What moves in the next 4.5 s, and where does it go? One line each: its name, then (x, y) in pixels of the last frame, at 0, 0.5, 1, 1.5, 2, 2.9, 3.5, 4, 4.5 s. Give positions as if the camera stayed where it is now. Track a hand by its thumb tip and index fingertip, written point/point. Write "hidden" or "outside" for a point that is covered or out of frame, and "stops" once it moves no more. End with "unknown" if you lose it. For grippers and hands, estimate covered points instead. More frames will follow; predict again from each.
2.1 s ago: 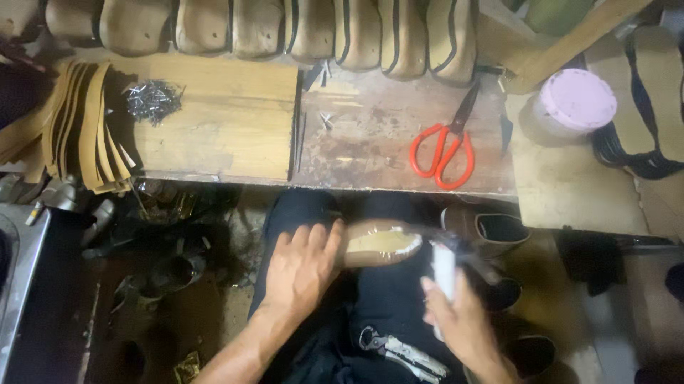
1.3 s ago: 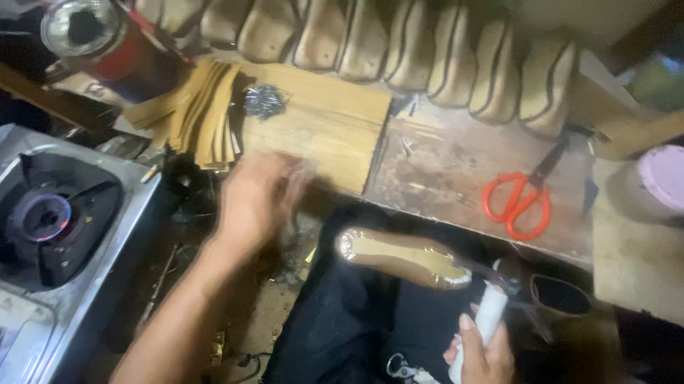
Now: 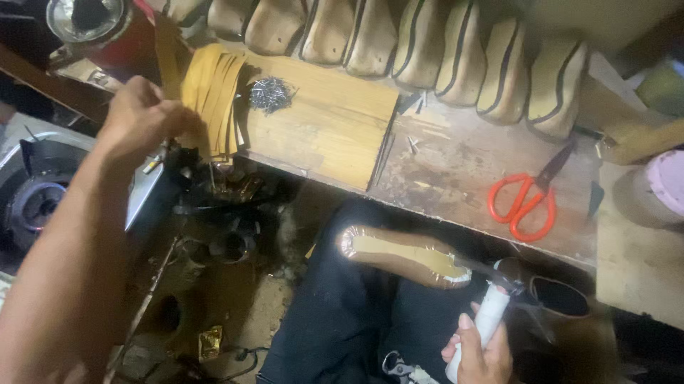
white-handled hammer: (491, 315) (483, 314) (484, 268) (499, 275) (495, 271) (426, 308) outside outside (443, 356)
tan strip: (168, 59) (407, 247) (407, 267) (408, 269) (408, 266) (416, 258) (406, 259) stops
left hand: (195, 115)/(178, 112) (356, 253)/(356, 242) (354, 272)/(364, 240) (351, 253)/(356, 226) (360, 257)/(356, 229) (365, 246)/(358, 231) (361, 246)/(356, 232) (360, 247)/(356, 231) (349, 238)/(359, 227)
right hand: (464, 319)/(474, 305) (454, 321)/(469, 308) (449, 283)/(467, 266) (460, 283)/(483, 268) (456, 278)/(479, 265) (416, 315)/(421, 294) (540, 376)/(566, 332) (490, 373)/(491, 349) (399, 332)/(402, 311)

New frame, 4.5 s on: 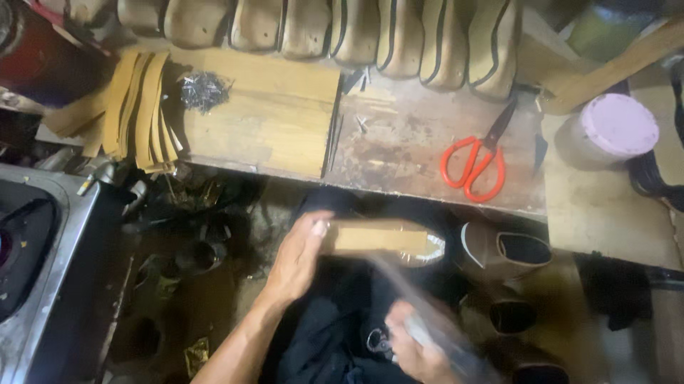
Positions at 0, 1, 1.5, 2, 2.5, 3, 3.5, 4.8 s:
brown shoe on a last with tacked sole: (381, 241) (393, 257) (522, 156) (553, 40) (545, 50) stops
white-handled hammer: (427, 325) (547, 196) stops
pale shoe last with insole: (493, 51) (493, 51) (493, 51) (493, 51) (493, 51) (517, 55) (368, 237) outside
left hand: (318, 229)/(328, 216) (372, 300)/(369, 250) (376, 268)/(381, 235) (378, 276)/(377, 261) (377, 275)/(377, 261) (378, 276)/(377, 262) (368, 282)/(379, 249) outside
right hand: (380, 312)/(380, 291) (469, 262)/(490, 234) (506, 204)/(559, 148) (537, 32)/outside (498, 26)/outside (505, 67)/(539, 38) (416, 309)/(440, 262) (411, 306)/(409, 279)

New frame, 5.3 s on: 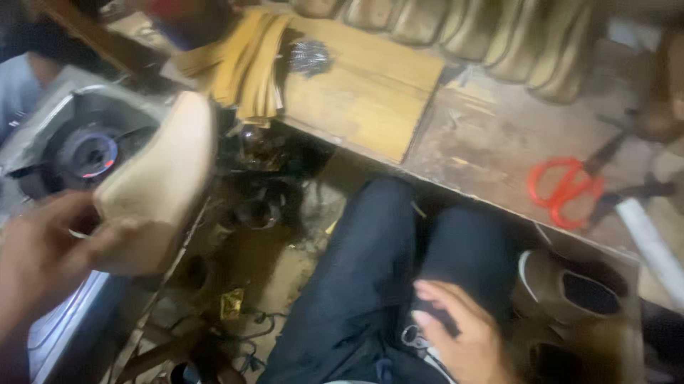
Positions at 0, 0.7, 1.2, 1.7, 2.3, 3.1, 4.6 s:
pale shoe last with insole: (158, 181) (409, 253) (426, 246) (420, 236) (426, 241) (446, 249) (446, 249)
left hand: (132, 224)/(125, 216) (365, 259)/(357, 225) (363, 226)/(359, 212) (360, 223)/(350, 207) (359, 228)/(353, 215) (235, 215)/(238, 202) (295, 300)/(301, 315)
right hand: (419, 317)/(422, 285) (427, 300)/(418, 241) (450, 294)/(462, 260) (489, 264)/(489, 238) (531, 301)/(555, 290) (554, 277)/(579, 269) (454, 340)/(452, 315)

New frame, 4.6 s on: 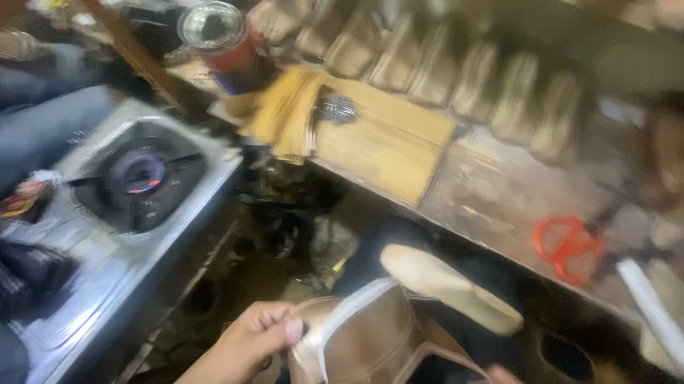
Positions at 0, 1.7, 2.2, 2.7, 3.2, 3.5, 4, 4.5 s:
brown leather upper with white edge: (374, 341) hidden (153, 200) (232, 253) (420, 282) (416, 284) (411, 284) (410, 281)
brown leather upper with white edge: (310, 336) outside outside hidden hidden hidden hidden hidden
left hand: (303, 325)/(306, 342) outside outside (143, 232)/(121, 190) (366, 250)/(367, 251) (371, 245)/(369, 248) (360, 244)/(357, 251) (360, 245)/(359, 251)
right hand: outside/(454, 360) outside (234, 237)/(232, 220) (327, 309)/(327, 298) (510, 350)/(527, 345) (486, 327)/(511, 294) (483, 326)/(496, 303) (488, 327)/(496, 302)

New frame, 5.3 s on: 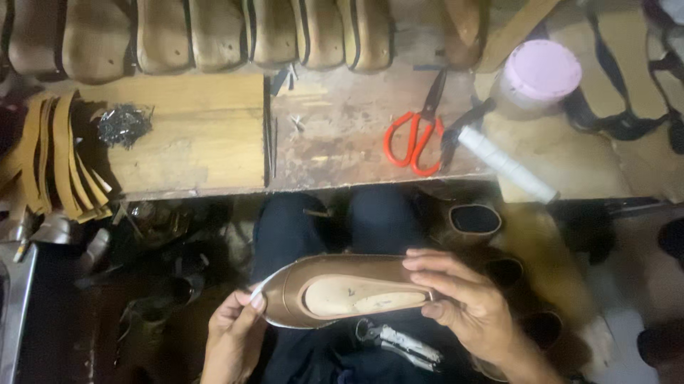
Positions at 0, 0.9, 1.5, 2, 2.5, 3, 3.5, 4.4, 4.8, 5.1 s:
pale shoe last with insole: (358, 295) (369, 304) (387, 266) (375, 250) (337, 342) (331, 301) hidden hidden hidden hidden
brown leather upper with white edge: (337, 290) (343, 293) (359, 273) (362, 294) (346, 328) (342, 294) (386, 313) (402, 321) (388, 289) (390, 288)
white-handled lasting pliers: (400, 341) (400, 341) (400, 341) (400, 341) (400, 341) (423, 313) (444, 329) (445, 332) (415, 323) (405, 317)
left hand: (258, 299)/(259, 301) (273, 296)/(270, 299) (290, 289)/(291, 293) (326, 330)/(311, 302) (332, 323)/(339, 290) (331, 266)/(332, 247) (390, 326)/(383, 283) (395, 341)/(396, 287) (379, 311)/(378, 259) (366, 301)/(379, 258)
right hand: (421, 315)/(411, 277) (450, 321)/(435, 291) (401, 317)/(411, 297) (375, 321)/(370, 295) (355, 331)/(349, 296) (426, 320)/(423, 291) (480, 363)/(452, 347) (450, 358)/(456, 349) (423, 331)/(423, 313) (412, 325)/(414, 307)

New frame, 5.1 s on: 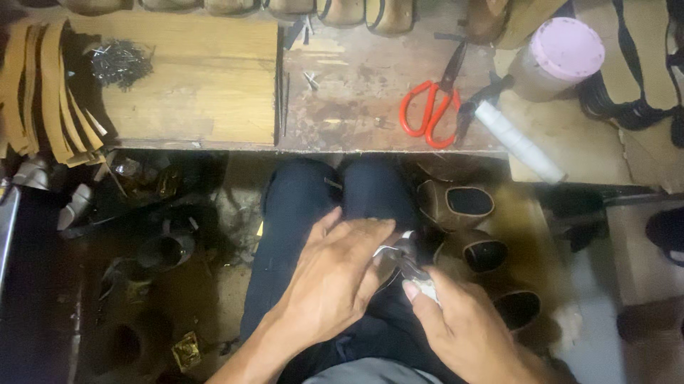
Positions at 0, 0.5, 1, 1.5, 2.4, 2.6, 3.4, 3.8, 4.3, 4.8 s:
pale shoe last with insole: hidden hidden (354, 267) (350, 287) (334, 254) (329, 240) (331, 248) (341, 318) (360, 335) (372, 347)
brown leather upper with white edge: (393, 256) (400, 260) (360, 264) (353, 281) (335, 251) (329, 240) (314, 235) (337, 281) (357, 291) (371, 305)
white-handled lasting pliers: (419, 279) (431, 281) (379, 287) (368, 283) (392, 333) (409, 344) stops
left hand: (372, 267)/(388, 225) (380, 265)/(397, 231) (363, 225)/(368, 218) (344, 253)/(353, 215) (316, 239)/(325, 194) (289, 221)/(285, 169) (279, 237)/(287, 213) (312, 283)/(320, 243) (318, 291)/(317, 292) (330, 299)/(378, 283)
right hand: (411, 293)/(413, 277) (427, 301)/(435, 309) (390, 282)/(398, 279) (387, 275)/(380, 278) (413, 324)/(416, 310) (431, 268)/(413, 255) (373, 291)/(388, 257) (399, 289)/(390, 266) (403, 294)/(410, 289) (418, 304)/(414, 296)

